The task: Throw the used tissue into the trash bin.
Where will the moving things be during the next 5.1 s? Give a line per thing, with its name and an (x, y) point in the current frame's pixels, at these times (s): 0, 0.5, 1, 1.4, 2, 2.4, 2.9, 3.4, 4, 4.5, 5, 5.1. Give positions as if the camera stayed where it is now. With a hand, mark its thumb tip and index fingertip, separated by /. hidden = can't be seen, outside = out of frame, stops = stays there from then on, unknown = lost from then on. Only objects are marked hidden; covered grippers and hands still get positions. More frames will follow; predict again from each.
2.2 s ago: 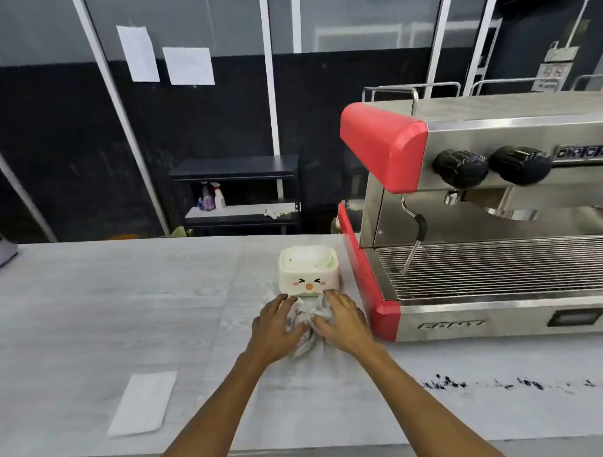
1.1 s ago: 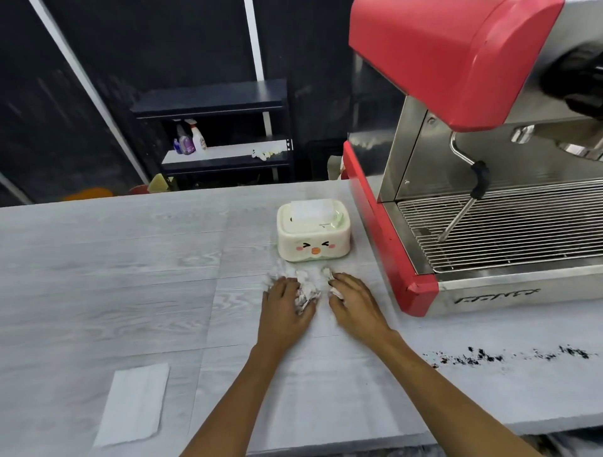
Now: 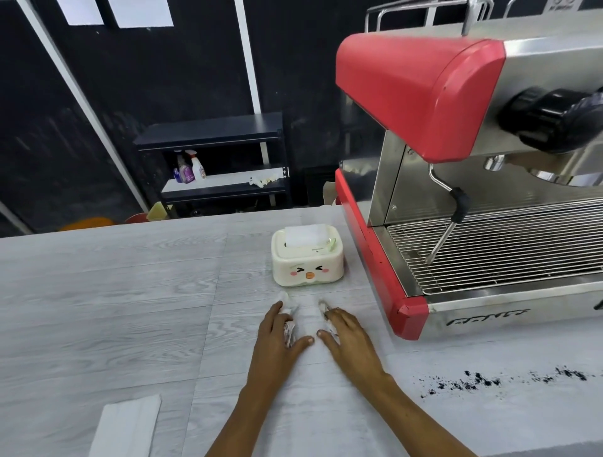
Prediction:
crumpled white tissue wad: (287, 318) (290, 337) (303, 364) (352, 373) (531, 432) outside outside outside outside outside outside outside
small crumpled white tissue: (328, 316) (334, 327) (356, 363) (407, 379) outside outside outside outside outside outside outside outside
left hand: (312, 338)/(295, 315) (304, 348)/(293, 332) (318, 372)/(306, 347) (368, 385)/(358, 357) (560, 456)/(534, 415) outside outside outside outside outside outside outside
right hand: (319, 332)/(324, 311) (329, 345)/(333, 325) (347, 370)/(351, 347) (398, 385)/(405, 362) outside outside outside outside outside outside outside outside

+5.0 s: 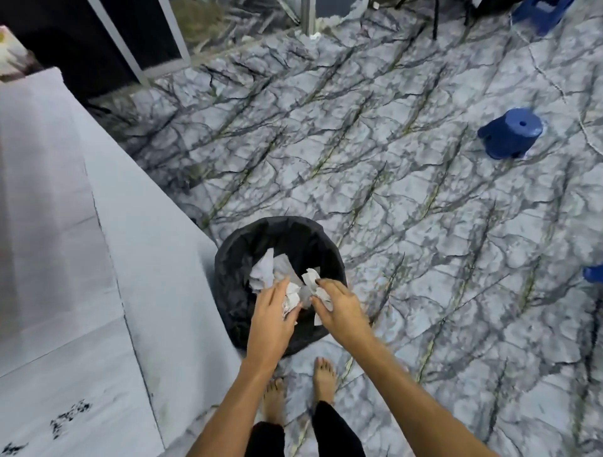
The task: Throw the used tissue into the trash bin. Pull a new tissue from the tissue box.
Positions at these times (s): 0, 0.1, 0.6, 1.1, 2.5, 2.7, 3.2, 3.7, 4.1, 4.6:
small crumpled white tissue: (317, 289) (317, 284) (303, 288) (302, 288) hidden hidden hidden hidden hidden hidden
left hand: (300, 304)/(288, 279) (301, 299)/(290, 276) (295, 295)/(287, 284) (289, 298)/(278, 288) (173, 332)/(144, 301) (131, 373)/(94, 341) outside outside outside outside
right hand: (313, 296)/(318, 279) (315, 291)/(318, 276) (298, 290)/(301, 280) (300, 287)/(305, 278) (211, 320)/(223, 259) (179, 348)/(192, 281) outside outside outside outside

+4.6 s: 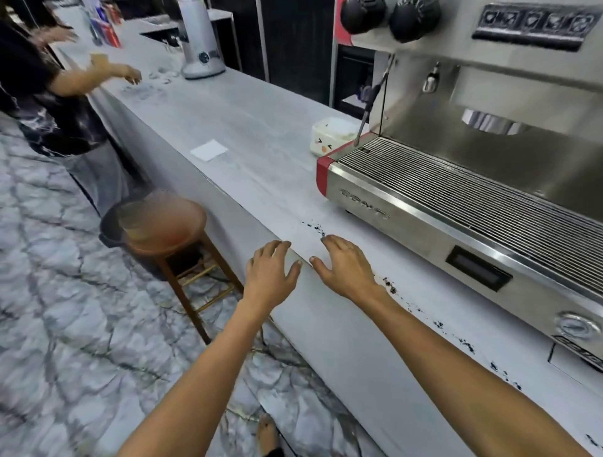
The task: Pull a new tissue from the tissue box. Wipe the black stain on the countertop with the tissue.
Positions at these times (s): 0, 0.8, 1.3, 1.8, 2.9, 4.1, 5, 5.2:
flat folded white tissue: (341, 126) (341, 126) (341, 126) (341, 126) (337, 120) (287, 200) (297, 213) (298, 212)
left hand: (298, 262)/(287, 246) (269, 196)/(266, 183) (280, 165)/(280, 155) (298, 130)/(301, 119) (319, 128)/(323, 118) (278, 183)/(288, 174) (277, 201)/(289, 194) (279, 201)/(292, 195)
right hand: (314, 258)/(324, 238) (277, 195)/(291, 185) (287, 162)/(303, 155) (314, 130)/(330, 128) (345, 123)/(348, 122) (293, 205)/(296, 203) (281, 218)/(293, 214) (282, 215)/(295, 212)

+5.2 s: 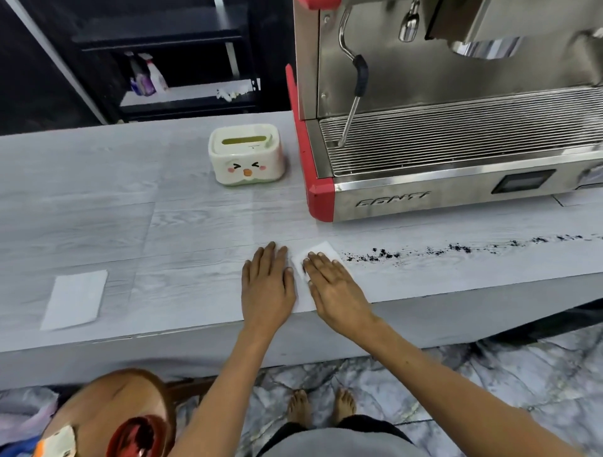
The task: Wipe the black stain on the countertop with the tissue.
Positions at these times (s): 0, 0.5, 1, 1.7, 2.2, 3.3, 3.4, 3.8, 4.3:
flat folded white tissue: (318, 262) (332, 261) (340, 255) (340, 255) (371, 252) (387, 250) (383, 252) (384, 246) (389, 252)
left hand: (286, 269)/(281, 249) (288, 268)/(282, 247) (290, 268)/(282, 247) (299, 265)/(294, 245) (325, 263)/(320, 243) (337, 262)/(329, 242) (337, 262)/(329, 242) (338, 264)/(329, 243) (345, 266)/(333, 242)
right hand: (314, 282)/(310, 264) (324, 280)/(323, 260) (333, 273)/(333, 253) (331, 272)/(334, 253) (362, 268)/(364, 248) (380, 267)/(381, 248) (376, 269)/(376, 251) (376, 261)/(377, 245) (378, 266)/(382, 247)

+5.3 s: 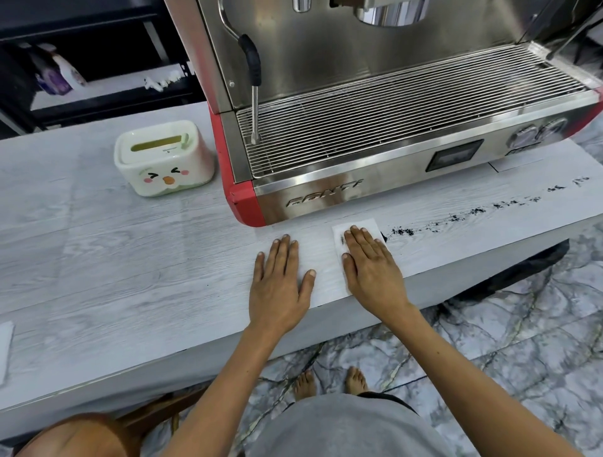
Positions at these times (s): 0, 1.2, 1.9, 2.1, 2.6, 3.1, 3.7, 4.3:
flat folded white tissue: (358, 238) (376, 236) (389, 229) (382, 229) (347, 254) (377, 240) (392, 231) (396, 230)
left hand: (310, 270)/(291, 240) (319, 268)/(297, 237) (325, 265)/(302, 236) (325, 265)/(303, 236) (317, 266)/(301, 236) (327, 262)/(307, 235) (350, 253)/(328, 227) (350, 254)/(329, 226)
right hand: (349, 256)/(351, 235) (366, 254)/(368, 233) (389, 243)/(383, 231) (389, 242)/(380, 227) (343, 271)/(340, 253) (373, 255)/(371, 236) (388, 246)/(385, 230) (391, 246)/(386, 229)

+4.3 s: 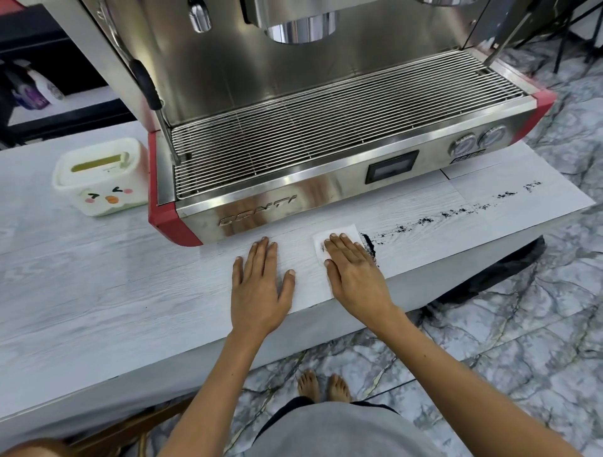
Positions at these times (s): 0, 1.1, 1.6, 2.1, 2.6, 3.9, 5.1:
flat folded white tissue: (338, 244) (356, 240) (370, 234) (379, 231) (384, 228) (359, 242) (403, 227)
left hand: (289, 271)/(271, 242) (294, 269)/(275, 243) (314, 264)/(294, 238) (329, 261)/(309, 235) (331, 261)/(310, 236) (330, 261)/(310, 236) (356, 249)/(334, 225)
right hand: (332, 261)/(331, 243) (350, 256)/(348, 238) (364, 249)/(362, 232) (372, 246)/(370, 228) (381, 242)/(376, 228) (356, 259)/(353, 240) (398, 243)/(395, 224)

